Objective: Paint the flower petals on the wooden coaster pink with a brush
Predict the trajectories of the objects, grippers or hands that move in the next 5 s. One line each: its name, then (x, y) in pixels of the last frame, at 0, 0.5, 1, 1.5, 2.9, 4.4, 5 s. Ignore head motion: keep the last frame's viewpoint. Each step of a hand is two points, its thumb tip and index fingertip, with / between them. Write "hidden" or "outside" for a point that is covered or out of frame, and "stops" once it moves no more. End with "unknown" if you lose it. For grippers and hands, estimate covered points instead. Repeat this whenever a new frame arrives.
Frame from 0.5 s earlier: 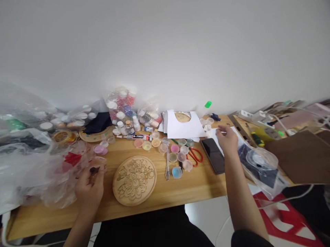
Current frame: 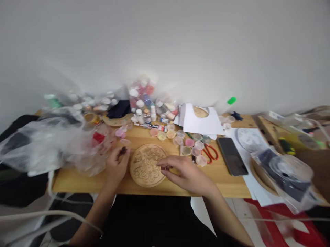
dark-handled paint brush tool: (122, 152) (131, 152) (129, 149) (137, 149) (143, 145) (149, 141) (150, 142)
small lidded pot of purple-pink paint: (125, 149) (125, 149) (128, 153) (127, 153) (132, 149) (139, 138) (137, 139)
left hand: (129, 150)/(128, 152) (131, 153)/(134, 151) (128, 158)/(119, 147) (131, 165)/(119, 150) (132, 150)/(131, 140) (138, 139)/(138, 133) (139, 139)/(138, 133)
right hand: (162, 169)/(154, 167) (122, 156)/(121, 153) (127, 150)/(123, 152) (137, 149)/(135, 149) (142, 144)/(140, 145) (152, 143)/(148, 141) (151, 145)/(147, 143)

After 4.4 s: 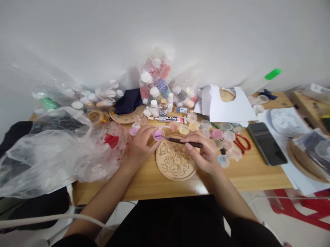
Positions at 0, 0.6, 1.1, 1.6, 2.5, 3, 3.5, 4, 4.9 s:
dark-handled paint brush tool: (181, 142) (183, 143) (181, 146) (178, 151) (178, 146) (180, 148) (181, 148) (179, 149) (178, 147)
right hand: (186, 144)/(181, 143) (185, 147)/(181, 146) (183, 150)/(179, 150) (178, 153)/(173, 153) (180, 150)/(174, 149) stops

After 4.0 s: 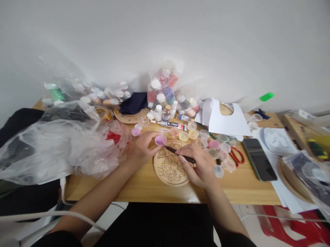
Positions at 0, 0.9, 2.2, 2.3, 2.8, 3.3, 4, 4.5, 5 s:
right hand: (181, 155)/(176, 156) (180, 154)/(175, 154) (176, 160)/(170, 157) (175, 160)/(169, 157) (180, 157)/(173, 154) (180, 157)/(173, 154) (182, 155)/(177, 154) stops

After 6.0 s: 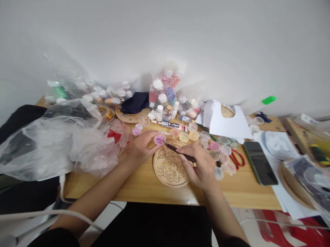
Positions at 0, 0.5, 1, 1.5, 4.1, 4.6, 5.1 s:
dark-handled paint brush tool: (179, 151) (179, 151) (181, 151) (174, 155) hidden hidden hidden
small lidded pot of purple-pink paint: (159, 139) (160, 140) (160, 140) (159, 140) (206, 130) (211, 129) (213, 137)
left hand: (162, 141)/(161, 135) (161, 142)/(162, 135) (161, 142)/(162, 136) (161, 140)/(162, 136) (201, 124)/(225, 95) (211, 124)/(229, 101) (207, 129)/(230, 117)
right hand: (181, 154)/(176, 154) (181, 154)/(176, 152) (182, 156)/(176, 154) (175, 163)/(168, 159) unknown

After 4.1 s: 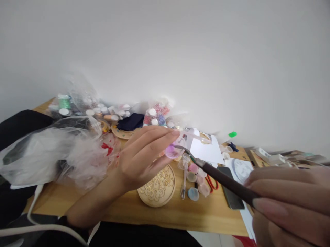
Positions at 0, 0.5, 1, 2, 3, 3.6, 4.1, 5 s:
dark-handled paint brush tool: hidden hidden (234, 185) (163, 167) (163, 166) (167, 167) (168, 167) (174, 183)
small lidded pot of purple-pink paint: (173, 151) (175, 151) (179, 156) (145, 158) (143, 159) (145, 159) stops
left hand: (172, 147)/(180, 136) (178, 148)/(182, 139) (178, 151)/(187, 146) (147, 160)/(149, 155) (145, 161)/(147, 154) (147, 161)/(149, 155) stops

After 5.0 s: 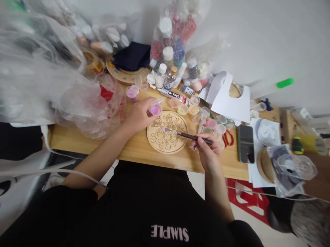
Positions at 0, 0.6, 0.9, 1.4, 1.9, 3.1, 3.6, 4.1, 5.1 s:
dark-handled paint brush tool: (189, 137) (184, 140) (184, 139) (184, 140) (186, 140) (192, 137) (183, 121) stops
left hand: (157, 113)/(159, 104) (156, 113)/(161, 104) (157, 113)/(160, 102) (157, 113)/(159, 102) (157, 113)/(159, 101) (157, 112)/(160, 105) (158, 115)/(161, 110) stops
right hand: (199, 138)/(196, 136) (192, 141)/(189, 140) (191, 141)/(190, 140) (191, 142)/(190, 141) (192, 141)/(191, 141) (201, 140)/(200, 138) (186, 127)/(188, 121) (190, 125)/(191, 121) (191, 120)/(192, 120)

